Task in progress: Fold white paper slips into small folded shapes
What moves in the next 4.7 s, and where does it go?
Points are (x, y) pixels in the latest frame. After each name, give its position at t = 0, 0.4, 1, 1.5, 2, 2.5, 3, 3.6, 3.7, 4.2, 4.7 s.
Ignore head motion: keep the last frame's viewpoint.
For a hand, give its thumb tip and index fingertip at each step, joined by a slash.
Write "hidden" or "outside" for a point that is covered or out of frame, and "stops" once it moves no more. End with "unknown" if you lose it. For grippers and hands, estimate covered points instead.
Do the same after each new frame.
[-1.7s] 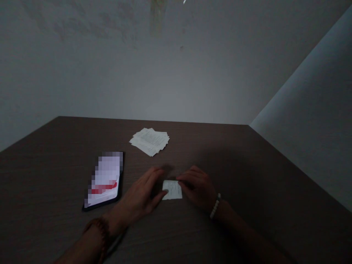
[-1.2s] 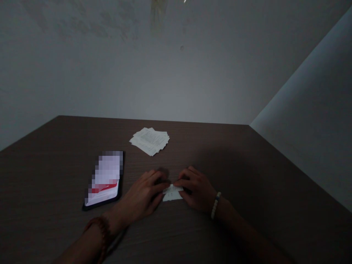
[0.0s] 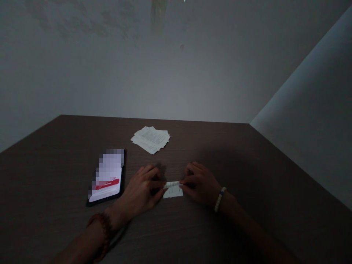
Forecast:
small folded white paper slip: (173, 190) (173, 189) (172, 190) (172, 190) (171, 185) (174, 179) (174, 183) stops
left hand: (165, 188)/(167, 188) (164, 188)/(168, 183) (166, 194)/(172, 186) (166, 193)/(172, 184) (163, 187)/(163, 184) (167, 195)/(173, 195) (164, 196)/(171, 197) (163, 196)/(171, 198) (163, 196)/(171, 197) (163, 194)/(171, 194) (164, 192)/(170, 190)
right hand: (181, 187)/(181, 186) (181, 186)/(182, 185) (180, 187)/(173, 185) (182, 187)/(179, 187) (178, 184)/(183, 189) (182, 180)/(181, 169) (179, 189)/(176, 184) (180, 190)/(175, 178) stops

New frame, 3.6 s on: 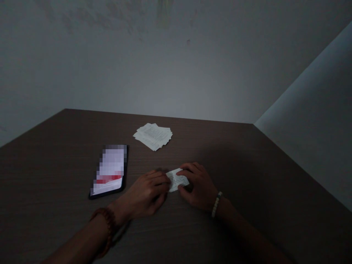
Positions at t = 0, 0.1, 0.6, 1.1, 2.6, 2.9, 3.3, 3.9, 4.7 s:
left hand: (165, 192)/(172, 194) (165, 193)/(173, 194) (165, 191)/(172, 191) (165, 188)/(171, 187) (172, 179)/(172, 183) stops

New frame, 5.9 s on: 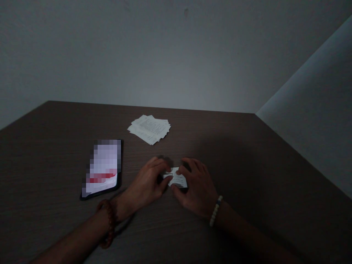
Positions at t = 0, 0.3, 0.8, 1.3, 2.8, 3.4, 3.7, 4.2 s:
left hand: (170, 177)/(171, 175) (170, 178)/(172, 176) (167, 183)/(173, 184) (166, 183)/(173, 185) (164, 185)/(173, 184) (162, 189)/(171, 191) (165, 190)/(171, 190) (154, 178)/(158, 181)

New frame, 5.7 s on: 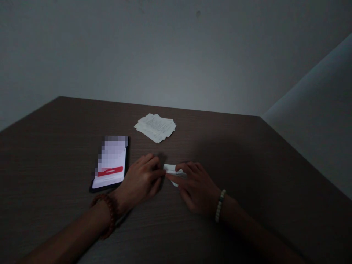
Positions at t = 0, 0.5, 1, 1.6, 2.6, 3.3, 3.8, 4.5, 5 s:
left hand: (161, 175)/(164, 177) (161, 177)/(165, 176) (163, 184)/(173, 183) (167, 185)/(177, 179) (168, 188)/(173, 185) (166, 191)/(176, 187) (170, 192)/(177, 191) (170, 192)/(179, 191) (169, 189)/(180, 188)
right hand: (182, 188)/(167, 176) (185, 191)/(174, 190) (186, 189)/(176, 185) (191, 180)/(185, 179) (188, 178)/(185, 180) (182, 180)/(181, 173) (183, 179)/(181, 172) stops

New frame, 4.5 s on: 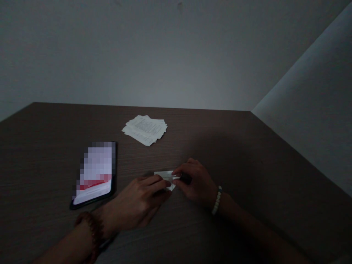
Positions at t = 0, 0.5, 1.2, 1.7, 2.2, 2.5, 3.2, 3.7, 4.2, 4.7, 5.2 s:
small folded white paper slip: (169, 178) (169, 178) (168, 178) (168, 178) (169, 177) (167, 173) stops
left hand: (163, 200)/(173, 197) (161, 197)/(173, 194) (163, 199)/(173, 195) (164, 200)/(173, 194) (162, 200)/(172, 194) (160, 196)/(169, 189) stops
right hand: (176, 181)/(173, 176) (175, 181)/(173, 176) (175, 180)/(173, 176) (176, 178)/(173, 172) (175, 177)/(174, 172) (184, 184)/(174, 185) (183, 187)/(170, 186) (183, 188)/(171, 188) (180, 191)/(172, 189) (184, 190)/(174, 193) (185, 190)/(175, 192)

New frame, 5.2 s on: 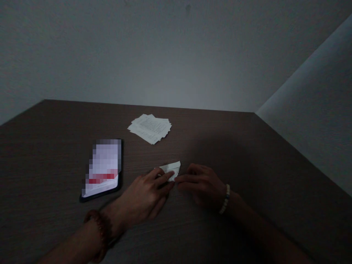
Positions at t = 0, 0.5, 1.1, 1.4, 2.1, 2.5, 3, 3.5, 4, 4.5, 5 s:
left hand: (165, 193)/(175, 186) (165, 194)/(174, 187) (164, 194)/(172, 187) (163, 193)/(175, 183) (163, 193)/(175, 188) (162, 196)/(173, 187) (163, 194)/(175, 188) (164, 193)/(176, 189) (164, 193)/(176, 186) (167, 192)/(176, 194) (168, 178)/(169, 166)
right hand: (189, 187)/(179, 189) (192, 180)/(180, 180) (189, 180)/(178, 177) (189, 181)/(177, 176) (190, 176)/(175, 175) (190, 173)/(179, 173) (187, 177)/(174, 176) (189, 176)/(173, 173) (191, 171)/(181, 168) (177, 173)/(177, 164) (177, 174)/(174, 167)

